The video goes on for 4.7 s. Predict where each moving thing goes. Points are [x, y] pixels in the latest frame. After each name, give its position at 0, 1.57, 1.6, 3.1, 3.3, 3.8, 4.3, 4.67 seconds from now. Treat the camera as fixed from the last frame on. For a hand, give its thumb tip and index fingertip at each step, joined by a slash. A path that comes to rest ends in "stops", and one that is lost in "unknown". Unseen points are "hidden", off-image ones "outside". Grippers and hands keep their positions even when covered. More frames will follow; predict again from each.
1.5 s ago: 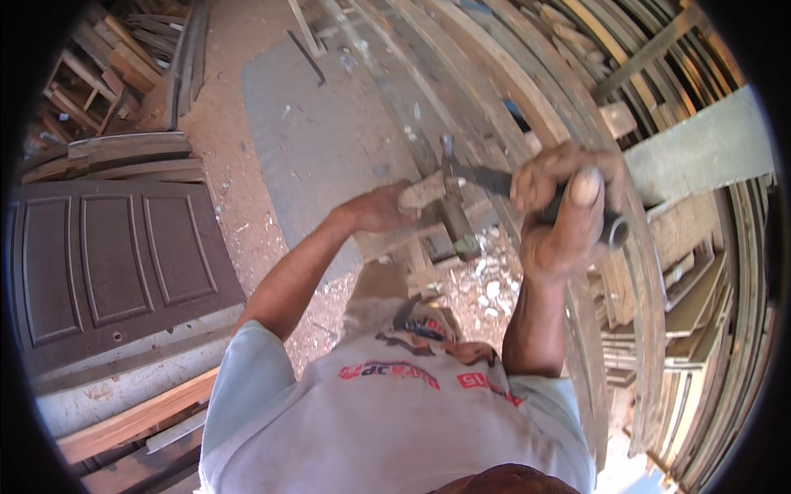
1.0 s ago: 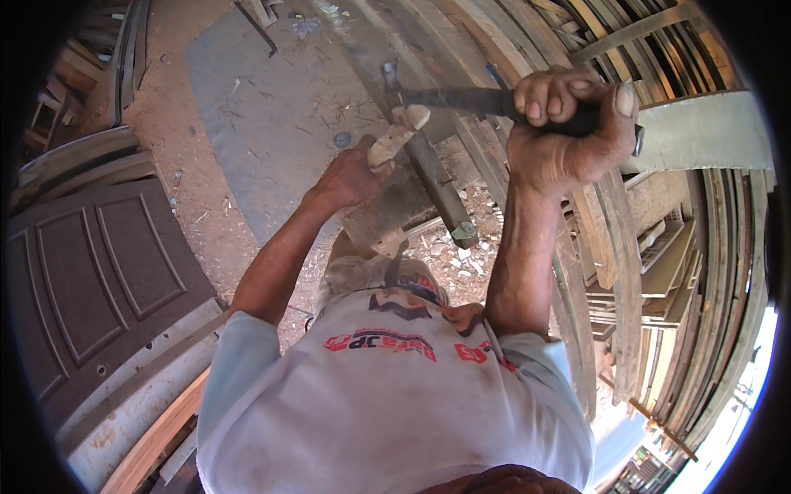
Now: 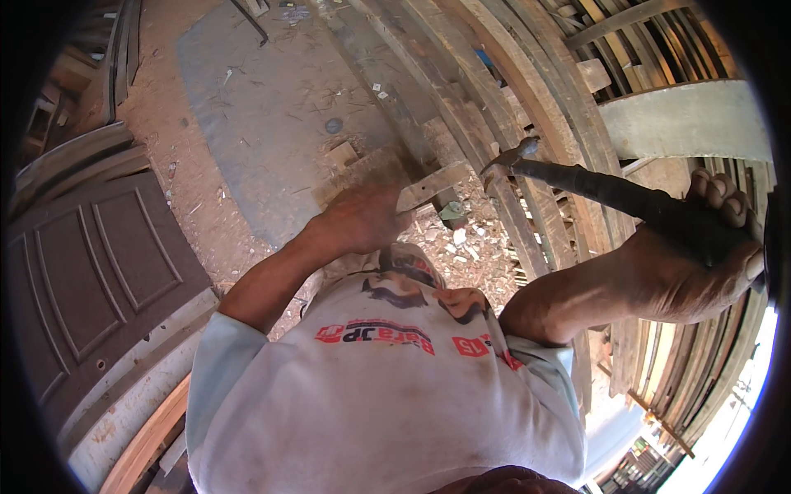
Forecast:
claw hammer with black handle: [612, 190] [527, 144] [526, 148] [541, 301] [548, 317] [521, 291] [501, 254] [495, 277]
small pale wooden block: [426, 189] [423, 200] [422, 200] [426, 190] [425, 176] [331, 150] [293, 185] [275, 243]
left hand: [415, 217]/[395, 191] [418, 223]/[409, 193] [417, 221]/[409, 190] [425, 202]/[429, 152] [421, 196]/[431, 151] [345, 137]/[332, 120] [304, 182]/[299, 185] [283, 256]/[273, 252]
right hand: [750, 266]/[742, 214] [659, 43]/[619, 65] [660, 46]/[618, 68] [603, 379]/[594, 352] [592, 396]/[584, 361] [576, 372]/[565, 331] [556, 377]/[557, 345] [522, 399]/[523, 351]

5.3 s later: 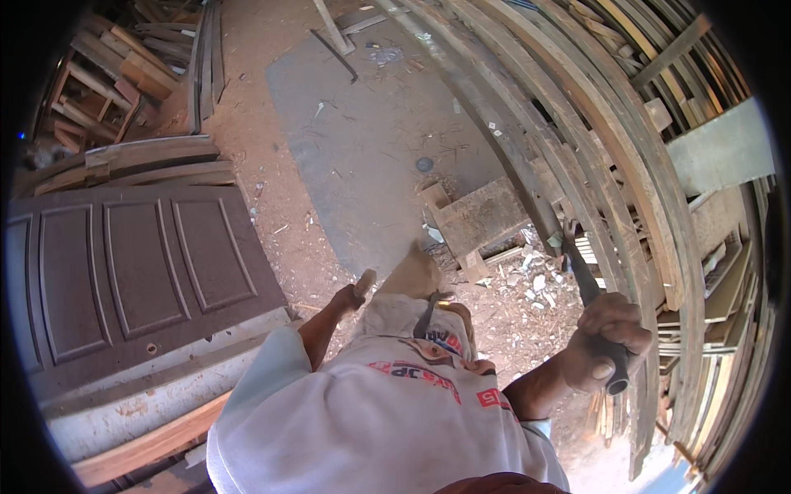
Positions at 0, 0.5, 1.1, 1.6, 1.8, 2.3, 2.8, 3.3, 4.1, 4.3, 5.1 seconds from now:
claw hammer with black handle: [587, 287] [575, 148] [559, 112] [570, 140] [573, 149] [563, 97] [553, 79] stops
small pale wooden block: [362, 287] [330, 265] [287, 210] [368, 15] [427, 2] [456, 0] outside stops
long grey wooden beam: [467, 99] [467, 99] [467, 99] [467, 99] [467, 99] [467, 99] [467, 99] [467, 99] [387, 23] [376, 7] [372, 18]
left hand: [368, 297]/[360, 290] [336, 274]/[330, 271] [293, 216]/[292, 215] [377, 18]/[379, 24] [444, 11]/[435, 5] [466, 16]/outside [499, 12]/[503, 2] outside outside outside [388, 32]/[396, 47]
right hand: [598, 379]/[608, 332] [583, 145]/[604, 151] [547, 145]/[556, 138] [554, 181]/[569, 191] [552, 181]/[557, 201] [545, 130]/[563, 137] [536, 104]/[553, 113] [502, 88]/[514, 101] [428, 80]/[449, 73] [431, 82]/[448, 65] [390, 70]/[423, 48]

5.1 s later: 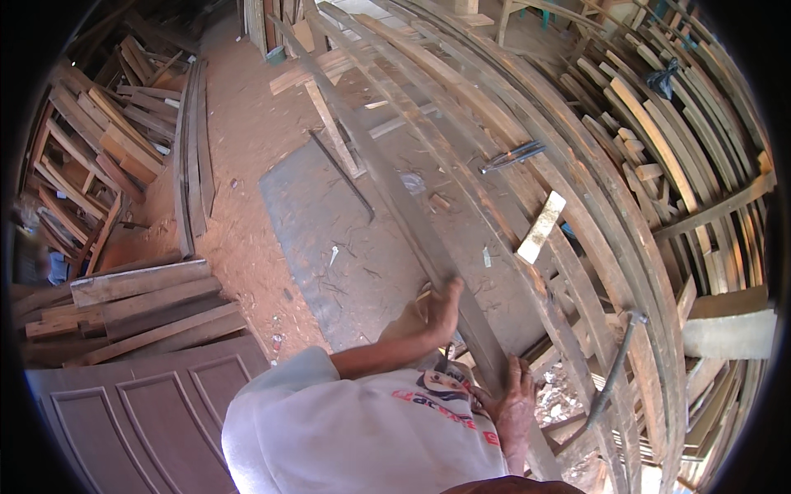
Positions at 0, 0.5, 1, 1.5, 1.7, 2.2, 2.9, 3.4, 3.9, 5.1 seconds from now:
long grey wooden beam: [439, 266] [434, 278] [449, 287] [433, 287] [433, 300] [459, 331] [559, 256] [584, 240] [629, 293] [617, 255]
left hand: [456, 280]/[457, 282] [380, 216]/[414, 224] [417, 237]/[450, 250] [361, 143]/[369, 149] [372, 142]/[374, 149] [388, 173]/[387, 168] [537, 192]/[532, 193] [614, 255]/[605, 259] [622, 246]/[615, 247] [595, 228]/[606, 206]
right hand: [481, 390]/[518, 362] [520, 430]/[511, 431] [497, 406]/[518, 385] [492, 392]/[515, 380] [495, 409]/[519, 398] [512, 416]/[542, 409] [612, 414]/[644, 402] [640, 412]/[661, 405] [652, 391]/[668, 383] [658, 375]/[671, 369]

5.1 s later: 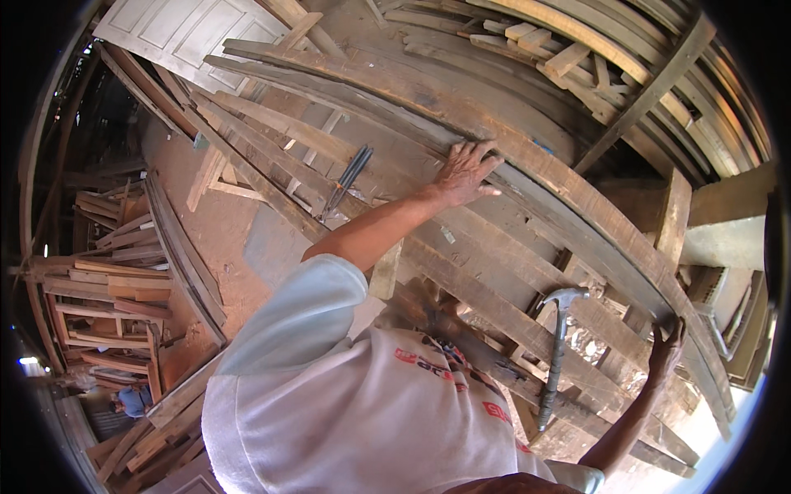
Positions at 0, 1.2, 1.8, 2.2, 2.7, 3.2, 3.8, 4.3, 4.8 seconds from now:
claw hammer with black handle: [556, 358] [556, 358] [556, 358] [566, 347] [545, 306] [543, 313] stops
small pale wooden block: [386, 269] [386, 269] [386, 269] [389, 251] [390, 252] [390, 226] stops
long grey wooden beam: [544, 207] [444, 144] stops
long worn brown wooden beam: [414, 309] [414, 309] [414, 309] [414, 309] [414, 309] [414, 309] [450, 282] [427, 310] [421, 274]
left hand: [495, 192]/[499, 158] [348, 206]/[337, 183] [345, 205]/[342, 185] [409, 264]/[401, 214] [398, 240]/[405, 209] [405, 228]/[411, 184] [414, 308]/[431, 279] [388, 341]/[404, 312] [365, 319]/[379, 287]
right hand: [659, 327]/[677, 315] [496, 337]/[530, 326] [520, 376]/[549, 380] [559, 360]/[571, 360] [544, 323]/[561, 311] [458, 365]/[468, 366] [499, 357]/[498, 346] [477, 395]/[479, 370] [487, 390]/[487, 365]

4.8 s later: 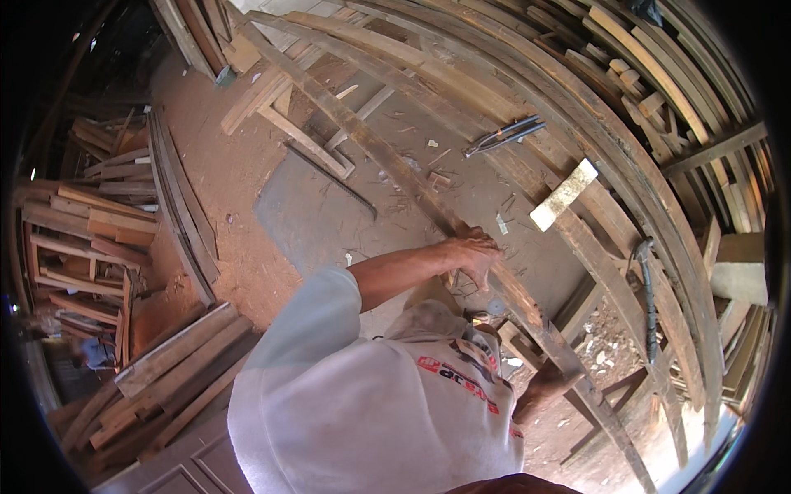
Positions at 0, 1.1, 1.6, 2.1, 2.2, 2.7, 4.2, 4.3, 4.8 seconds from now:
claw hammer with black handle: [649, 300] [649, 300] [649, 300] [649, 300] [649, 300] [642, 292] outside outside outside
long worn brown wooden beam: [482, 257] [463, 259] [463, 259] [463, 259] [463, 259] [463, 259] [570, 383] [566, 381] [559, 384]
left hand: [477, 294]/[491, 260] [504, 293]/[507, 263] [528, 286]/[533, 262] [533, 317]/[545, 304] [564, 323]/[577, 311] [637, 279]/[648, 273] [556, 390]/[571, 375] [551, 389]/[565, 373] [543, 397]/[558, 380]
right hand: [583, 371]/[576, 350] [523, 392]/[511, 388] [491, 402]/[481, 404] [425, 407]/[414, 400] [426, 410]/[416, 401] [464, 434]/[456, 429] outside outside outside

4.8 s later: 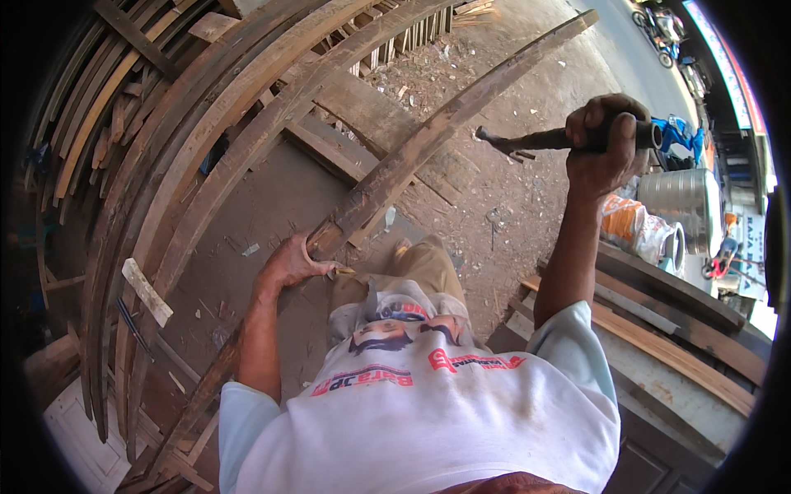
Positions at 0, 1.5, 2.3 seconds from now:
claw hammer with black handle: [554, 138] [483, 76] [508, 65]
left hand: [331, 270]/[323, 240] [326, 265]/[306, 247] [324, 262]/[304, 243]
right hand: [624, 117]/[606, 100] [455, 8]/[486, 14] [533, 3]/[539, 10]

